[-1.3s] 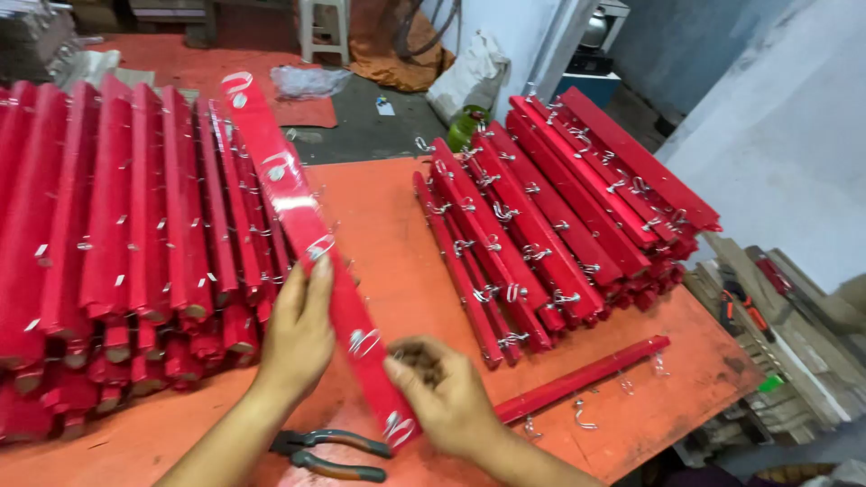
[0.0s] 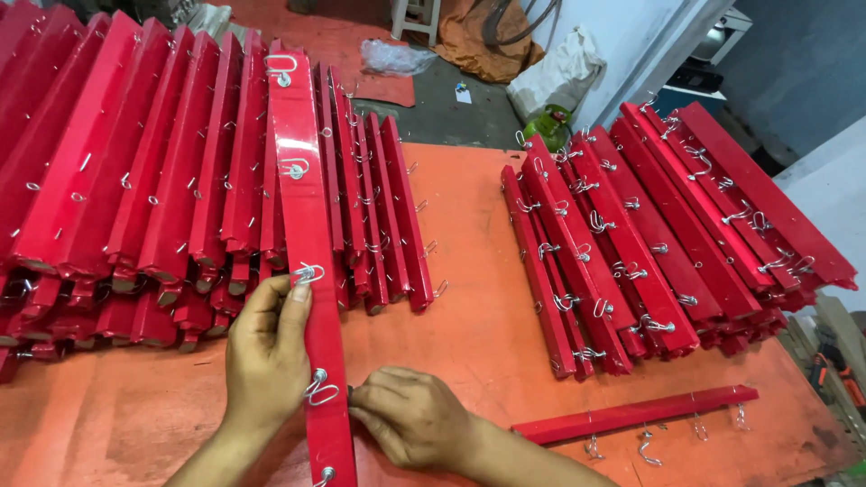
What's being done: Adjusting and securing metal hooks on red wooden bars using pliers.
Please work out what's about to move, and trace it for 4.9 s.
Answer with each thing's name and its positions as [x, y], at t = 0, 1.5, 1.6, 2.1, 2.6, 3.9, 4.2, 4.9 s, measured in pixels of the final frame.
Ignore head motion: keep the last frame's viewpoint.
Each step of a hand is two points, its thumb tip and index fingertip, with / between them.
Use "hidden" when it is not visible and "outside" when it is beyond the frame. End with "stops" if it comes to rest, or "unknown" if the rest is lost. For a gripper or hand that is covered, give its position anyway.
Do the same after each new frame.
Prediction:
red wooden bar with metal hooks: [309, 273] [298, 254] [298, 251] [320, 264] [317, 260] [318, 262] [296, 250] [315, 261]
left hand: [299, 289]/[317, 290] [293, 265]/[306, 273] [293, 266]/[308, 274] [310, 276]/[318, 285] [307, 276]/[320, 290] [306, 272]/[312, 279] [288, 265]/[298, 281] [304, 272]/[307, 279]
right hand: [352, 410]/[349, 402] [359, 392]/[351, 375] [357, 391]/[349, 374] [355, 385]/[368, 410] [359, 406]/[360, 398] [355, 373]/[366, 396] [355, 387]/[354, 378] [350, 375]/[367, 403]

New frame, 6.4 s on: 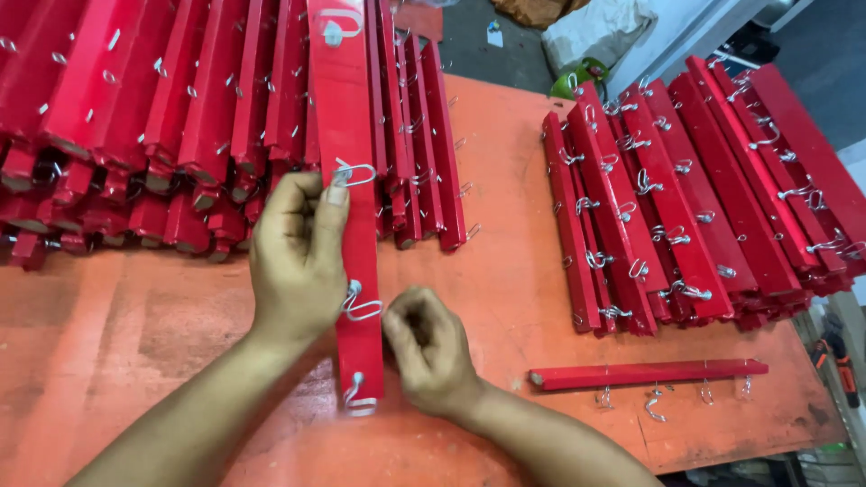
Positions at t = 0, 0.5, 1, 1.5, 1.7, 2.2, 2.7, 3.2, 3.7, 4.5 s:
red wooden bar with metal hooks: [346, 176] [349, 171] [350, 176] [340, 165] [344, 170] [342, 171] [332, 167] [348, 180] [381, 222] [379, 319]
left hand: [337, 187]/[341, 204] [340, 181]/[343, 190] [339, 188]/[337, 193] [330, 179]/[342, 201] [334, 186]/[348, 201] [330, 185]/[330, 195] [318, 182]/[325, 190] [342, 191]/[340, 208] [348, 201]/[350, 229] [404, 238]/[395, 262]
right hand: [392, 315]/[394, 325] [391, 305]/[387, 320] [376, 293]/[378, 323] [387, 337]/[379, 322] [381, 342]/[385, 332] [375, 303]/[392, 330] [389, 305]/[382, 328] [393, 294]/[403, 321] [393, 300]/[394, 304] [487, 181]/[458, 198]

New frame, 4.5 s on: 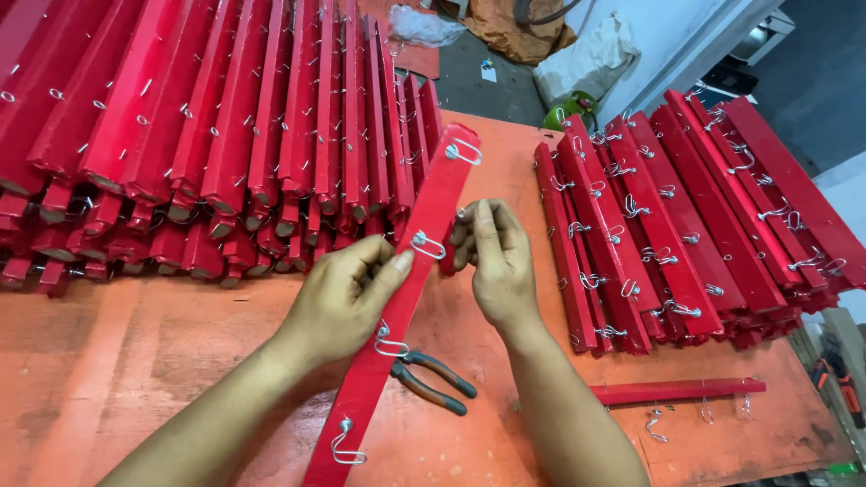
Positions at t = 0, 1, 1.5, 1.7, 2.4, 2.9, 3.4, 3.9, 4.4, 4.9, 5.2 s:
red wooden bar with metal hooks: [384, 335] [392, 348] [402, 357] [407, 357] [407, 363] [412, 363] [416, 365] [408, 363] [414, 371] [418, 372] [414, 365]
left hand: [408, 259]/[399, 281] [416, 274]/[405, 294] [425, 285]/[411, 305] [428, 284]/[413, 304] [429, 289]/[413, 309] [432, 290]/[418, 309] [436, 292]/[419, 310] [432, 287]/[416, 313] [437, 296]/[431, 310] [440, 302]/[424, 316] [432, 290]/[406, 314]
right hand: [482, 206]/[456, 222] [474, 234]/[467, 228] [479, 235]/[472, 256] [480, 234]/[466, 245] [480, 236]/[466, 257] [483, 235]/[478, 229] [480, 237]/[469, 253] [480, 239]/[474, 236] [486, 238]/[487, 271] [483, 247]/[497, 271] [478, 246]/[479, 234]

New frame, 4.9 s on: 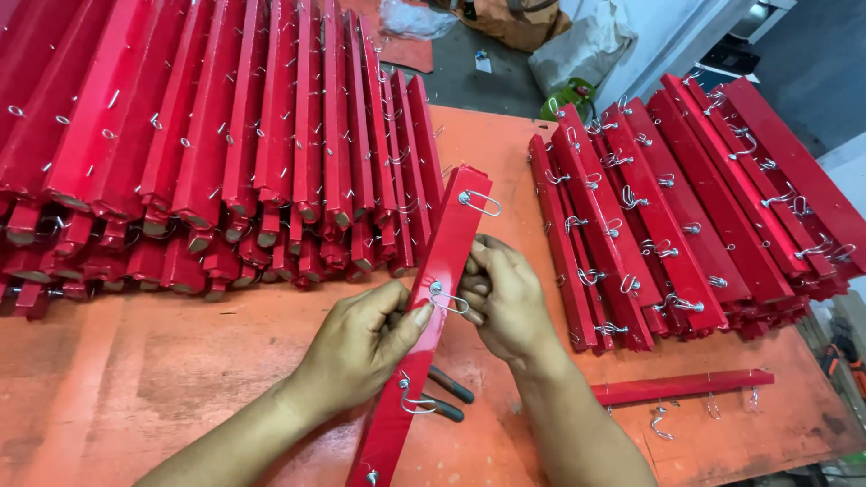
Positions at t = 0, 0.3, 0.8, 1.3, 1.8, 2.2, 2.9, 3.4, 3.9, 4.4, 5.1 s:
red wooden bar with metal hooks: [405, 384] [399, 378] [396, 382] [407, 384] [395, 383] [400, 380] [405, 379] [407, 362] [403, 390] [361, 445] [348, 484]
left hand: [425, 311]/[409, 326] [416, 299]/[391, 324] [416, 301]/[420, 317] [428, 311]/[409, 325] [413, 299]/[392, 327] [425, 302]/[406, 321] [422, 304]/[407, 320] [416, 281]/[415, 311] [359, 302]/[382, 308] [323, 150]/[386, 181] [351, 204]/[361, 247]
right hand: [470, 250]/[486, 274] [462, 250]/[464, 238] [469, 243]/[468, 256] [466, 240]/[478, 276] [469, 248]/[468, 242] [467, 242]/[454, 261] [471, 240]/[453, 261] [449, 245]/[418, 252] [411, 281]/[399, 281] [366, 326]/[352, 301] [374, 363]/[369, 354]

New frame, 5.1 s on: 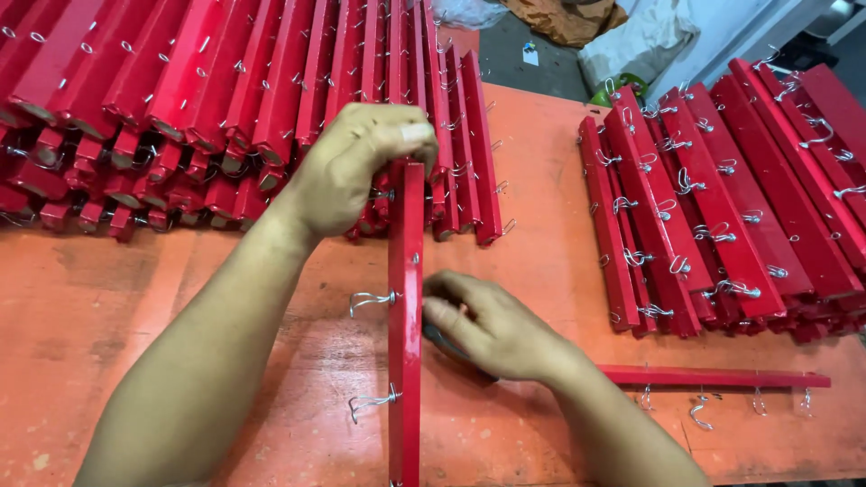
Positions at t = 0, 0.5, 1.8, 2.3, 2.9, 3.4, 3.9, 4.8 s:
red wooden bar with metal hooks: [405, 392] [419, 406] [415, 427] [408, 424] [412, 408] [417, 384] [408, 389] [396, 404]
pliers with teal and orange handles: [437, 338] [444, 322] [506, 273] [489, 279] [448, 311] [454, 306] [445, 305] [482, 347]
left hand: [429, 129]/[430, 177] [455, 171]/[453, 197] [452, 203]/[451, 215] [437, 185]/[433, 203] [398, 143]/[432, 180] [371, 203]/[427, 211] [387, 224]/[431, 220] [421, 287]/[419, 234]
right hand: [425, 302]/[418, 298] [439, 359]/[460, 319] [526, 273]/[488, 279] [503, 243]/[494, 311] [443, 306]/[420, 328] [426, 337]/[424, 309] [416, 349]/[415, 318] [498, 349]/[470, 355]

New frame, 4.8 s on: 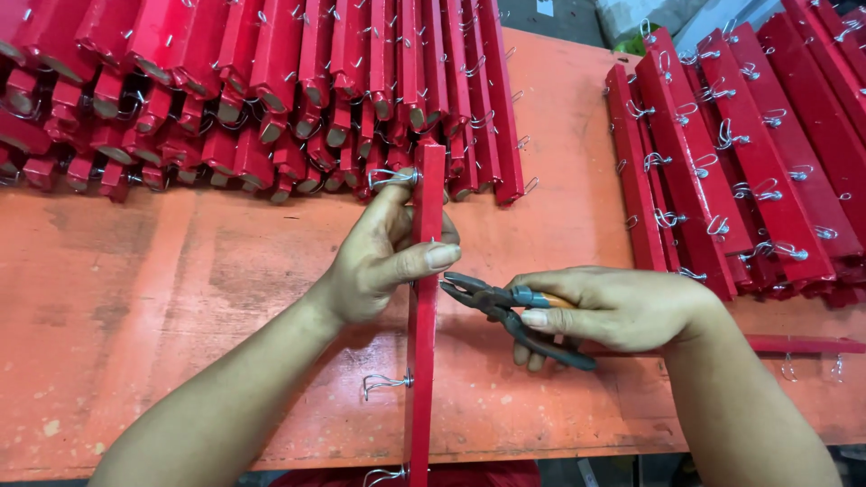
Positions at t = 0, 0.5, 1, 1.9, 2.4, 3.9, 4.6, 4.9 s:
red wooden bar with metal hooks: [421, 376] [410, 365] [420, 358] [455, 291] [440, 272] [448, 279] [433, 274] [436, 272]
pliers with teal and orange handles: [511, 315] [500, 308] [458, 338] [491, 285] [477, 265] [528, 320] [501, 334] [481, 346]
left hand: [448, 250]/[443, 193] [430, 236]/[427, 191] [423, 212]/[429, 193] [390, 193]/[472, 216] [447, 214]/[459, 172] [478, 288]/[469, 216] [459, 257]/[448, 207] [455, 244]/[444, 214]
right hand: [530, 318]/[497, 324] [498, 289]/[498, 336] [454, 332]/[453, 377] [455, 337]/[478, 318] [444, 313]/[450, 284] [539, 320]/[533, 343] [514, 305]/[517, 371] [486, 316]/[498, 395]

